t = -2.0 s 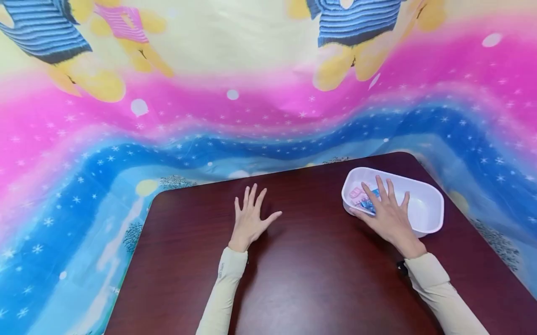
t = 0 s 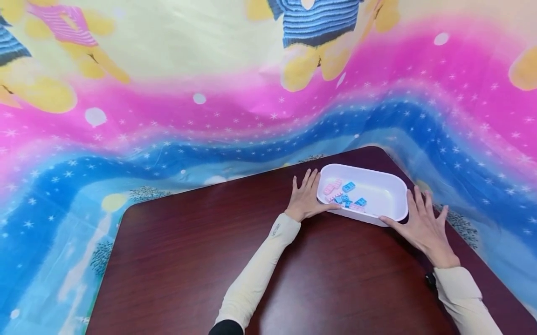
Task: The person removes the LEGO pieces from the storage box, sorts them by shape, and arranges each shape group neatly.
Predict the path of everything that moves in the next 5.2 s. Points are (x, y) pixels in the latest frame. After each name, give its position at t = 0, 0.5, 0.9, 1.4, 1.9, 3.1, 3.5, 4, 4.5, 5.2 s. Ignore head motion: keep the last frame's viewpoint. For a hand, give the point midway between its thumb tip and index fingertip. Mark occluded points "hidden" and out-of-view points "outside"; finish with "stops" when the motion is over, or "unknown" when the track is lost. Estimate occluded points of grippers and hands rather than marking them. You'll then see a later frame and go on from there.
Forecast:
white plastic storage box: (362, 195) (343, 196) (316, 196) (285, 194) (265, 197) (259, 198) stops
pink LEGO brick: (357, 208) (357, 208) (357, 208) (357, 208) (357, 208) (357, 208) (357, 208) (357, 208) (299, 213) (237, 218)
left hand: (331, 189) (313, 193) unknown
right hand: (399, 203) (379, 202) (350, 198) (316, 193) (296, 193) (285, 186) (274, 185) (261, 192) (256, 205) (261, 212)

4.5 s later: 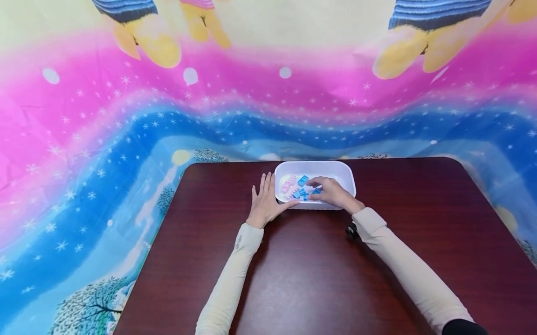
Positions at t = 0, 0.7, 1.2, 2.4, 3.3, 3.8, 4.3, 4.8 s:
pink LEGO brick: (314, 198) (314, 197) (314, 196) (311, 201) (291, 228) stops
right hand: (310, 191) (313, 199) (313, 198) (311, 201) (290, 229) (286, 228) stops

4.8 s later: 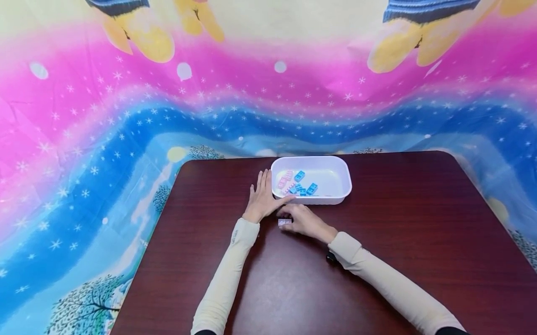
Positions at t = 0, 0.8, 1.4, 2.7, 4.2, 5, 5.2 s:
blue LEGO brick: (300, 176) (300, 176) (300, 176) (298, 176) (308, 178) (303, 207) (301, 215)
right hand: (282, 222) (295, 196) (307, 175) (301, 178) (309, 180) (303, 210) (301, 217)

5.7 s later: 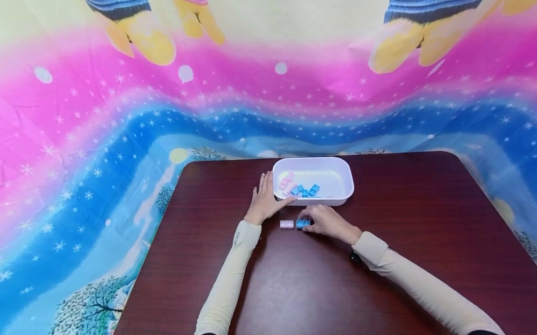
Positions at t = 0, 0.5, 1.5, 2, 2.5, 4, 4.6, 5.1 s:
right hand: (303, 225) (303, 225) (311, 201) (318, 188) (321, 184) (316, 192) stops

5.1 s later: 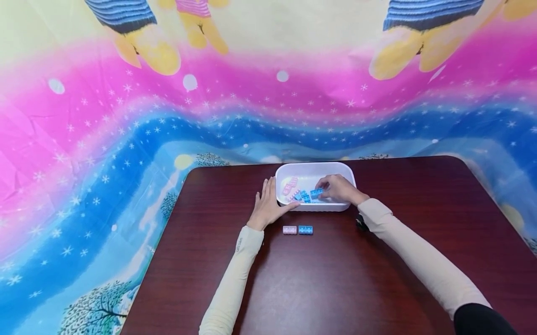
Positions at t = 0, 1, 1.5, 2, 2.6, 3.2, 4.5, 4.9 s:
blue LEGO brick: (317, 194) (332, 198) (330, 214) (327, 227) (325, 229) stops
right hand: (321, 195) (337, 200) (334, 216) (331, 228) (330, 231) (328, 232) (330, 222) (329, 209)

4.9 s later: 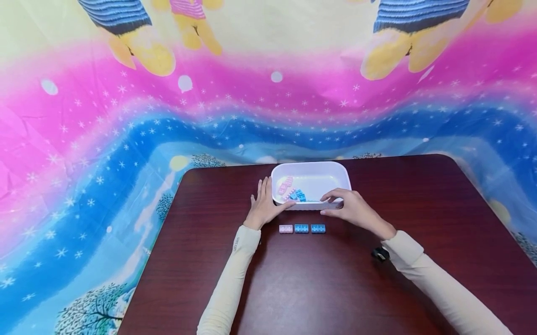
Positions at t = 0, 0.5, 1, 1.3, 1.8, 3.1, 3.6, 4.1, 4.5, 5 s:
blue LEGO brick: (302, 197) (302, 197) (302, 197) (302, 197) (302, 197) (302, 195) (304, 192) (308, 191) (312, 191) (316, 192)
right hand: (324, 207) (318, 188) (308, 185) (306, 185) (302, 194) (303, 194) (305, 192) (309, 191) (314, 190) (320, 192)

